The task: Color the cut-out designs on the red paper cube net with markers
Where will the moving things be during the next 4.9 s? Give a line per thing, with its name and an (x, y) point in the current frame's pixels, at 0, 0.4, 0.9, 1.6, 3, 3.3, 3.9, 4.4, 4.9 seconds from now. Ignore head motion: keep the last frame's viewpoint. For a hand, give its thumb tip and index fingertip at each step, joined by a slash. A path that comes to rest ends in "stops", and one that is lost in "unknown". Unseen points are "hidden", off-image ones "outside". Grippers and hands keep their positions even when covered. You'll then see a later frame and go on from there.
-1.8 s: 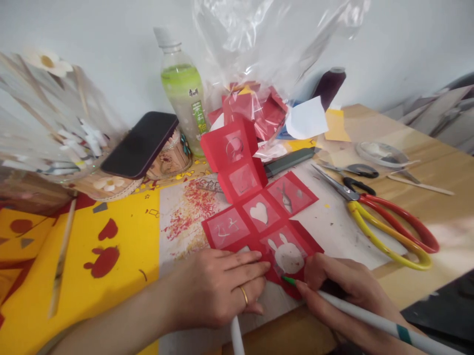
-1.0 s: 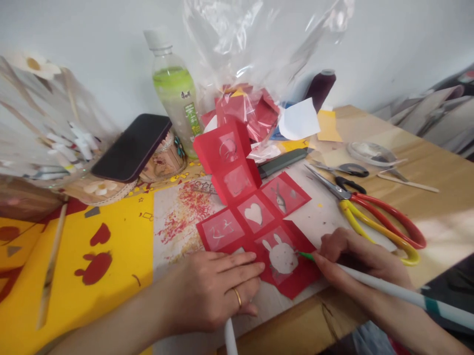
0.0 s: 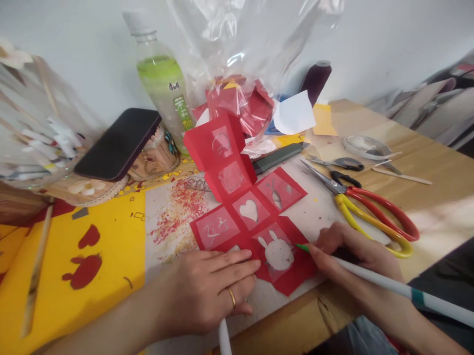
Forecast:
red paper cube net: (248, 210) (248, 210) (248, 210) (248, 210) (248, 210) (248, 210) (240, 189) stops
green-tipped white marker: (387, 283) (384, 289) (388, 288) (392, 271) (389, 210) (357, 239) (321, 214) (298, 207) (296, 204)
white marker with peach band: (224, 332) (224, 333) (224, 332) (224, 332) (223, 330) (223, 334) (181, 228) (183, 204) (185, 196)
left hand: (256, 306)/(258, 281) (256, 306)/(258, 281) (255, 305)/(257, 280) (256, 308)/(258, 279) (252, 305)/(258, 279) (251, 300)/(256, 277) (225, 227)/(237, 228) (223, 212)/(230, 220) (222, 211)/(228, 221)
right hand: (309, 244)/(331, 265) (308, 248)/(324, 268) (311, 249)/(332, 271) (318, 240)/(340, 262) (328, 199)/(334, 233) (318, 223)/(303, 214) (288, 209)/(284, 218) (273, 200)/(268, 195) (272, 201)/(270, 193)

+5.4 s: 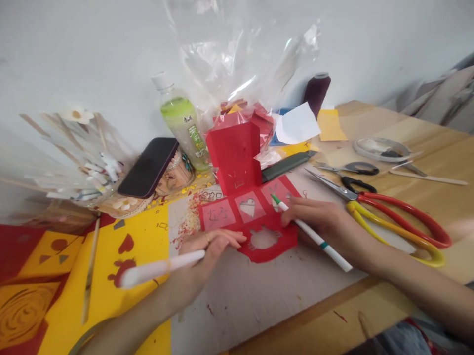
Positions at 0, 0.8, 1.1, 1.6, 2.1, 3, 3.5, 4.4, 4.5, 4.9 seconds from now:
red paper cube net: (248, 202) (247, 214) (244, 213) (230, 188) (228, 185) (228, 189) (229, 189) (238, 208) (240, 207) (243, 207)
green-tipped white marker: (311, 233) (317, 251) (322, 279) (281, 222) (264, 218) (269, 214) (265, 211) (295, 223) (301, 217) (298, 209)
white marker with peach band: (163, 267) (204, 271) (189, 243) (195, 229) (198, 212) (190, 202) (191, 203) (223, 301) (226, 304) (220, 317)
left hand: (225, 234)/(239, 248) (238, 241)/(244, 246) (232, 233)/(242, 243) (225, 215)/(221, 238) (228, 213)/(217, 231) (226, 208)/(214, 226) (226, 208)/(215, 225) (221, 245)/(240, 243) (217, 249)/(240, 248) (231, 272)/(253, 279)
right hand: (292, 220)/(286, 234) (302, 248)/(290, 252) (293, 262)/(281, 270) (260, 213)/(251, 211) (247, 207)/(241, 210) (250, 204)/(242, 201) (242, 204)/(240, 198) (262, 223)/(270, 239) (264, 219)/(273, 235) (258, 218)/(269, 228)

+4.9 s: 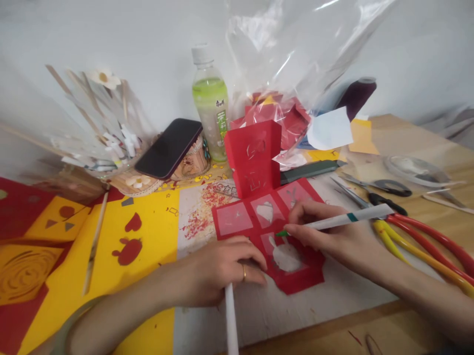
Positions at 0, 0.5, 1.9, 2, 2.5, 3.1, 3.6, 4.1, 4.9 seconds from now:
green-tipped white marker: (335, 221) (348, 233) (363, 249) (358, 254) (349, 259) (348, 258) (349, 259) (349, 259) (361, 253)
white marker with peach band: (231, 318) (236, 318) (242, 322) stops
left hand: (244, 273)/(268, 285) (254, 270)/(272, 264) (250, 266)/(271, 264) stops
right hand: (284, 222)/(294, 234) (287, 235)/(304, 241) (296, 241)/(315, 249) (294, 246)/(312, 255) (289, 249)/(306, 260) (288, 249)/(304, 258) (286, 248)/(304, 258) (286, 248)/(305, 258) (297, 244)/(314, 254)

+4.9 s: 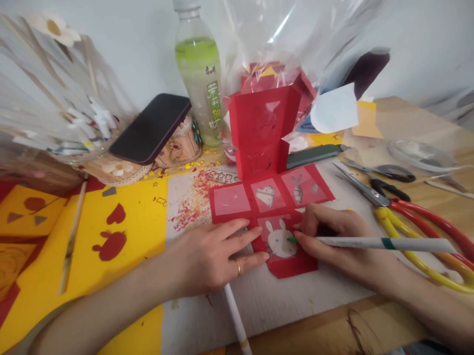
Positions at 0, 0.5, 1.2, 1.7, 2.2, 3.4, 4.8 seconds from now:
right hand: (296, 233)/(315, 244) (297, 233)/(316, 244) (297, 234)/(316, 245) (297, 233)/(317, 244) (297, 233)/(317, 244) (290, 243)/(315, 255) (294, 238)/(319, 250)

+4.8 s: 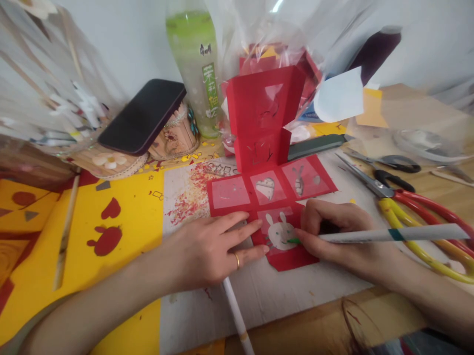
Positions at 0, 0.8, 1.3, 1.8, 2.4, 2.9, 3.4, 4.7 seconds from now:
green-tipped white marker: (376, 236) (382, 220) (370, 208) (356, 235) (352, 235) (352, 236) (370, 230) (368, 230)
right hand: (296, 230)/(321, 243) (297, 207)/(322, 218) (294, 207)/(319, 221) (288, 228)/(313, 239) (287, 227)/(309, 238) (287, 228)/(308, 238) (301, 221)/(324, 235) (299, 220)/(323, 233)

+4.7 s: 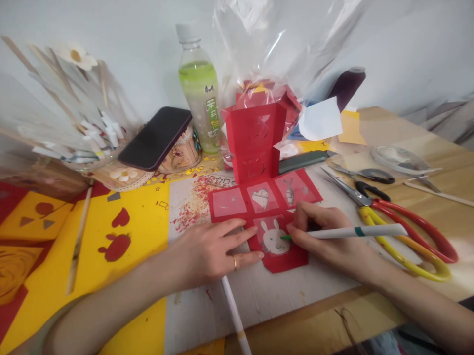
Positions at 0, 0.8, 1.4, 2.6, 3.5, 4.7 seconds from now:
green-tipped white marker: (343, 233) (331, 240) (331, 239) (332, 241) (350, 234) (356, 228)
right hand: (288, 226)/(308, 237) (279, 235)/(297, 243) (281, 235)/(298, 243) (280, 236)/(298, 244) (291, 229)/(311, 238) (297, 225)/(320, 235)

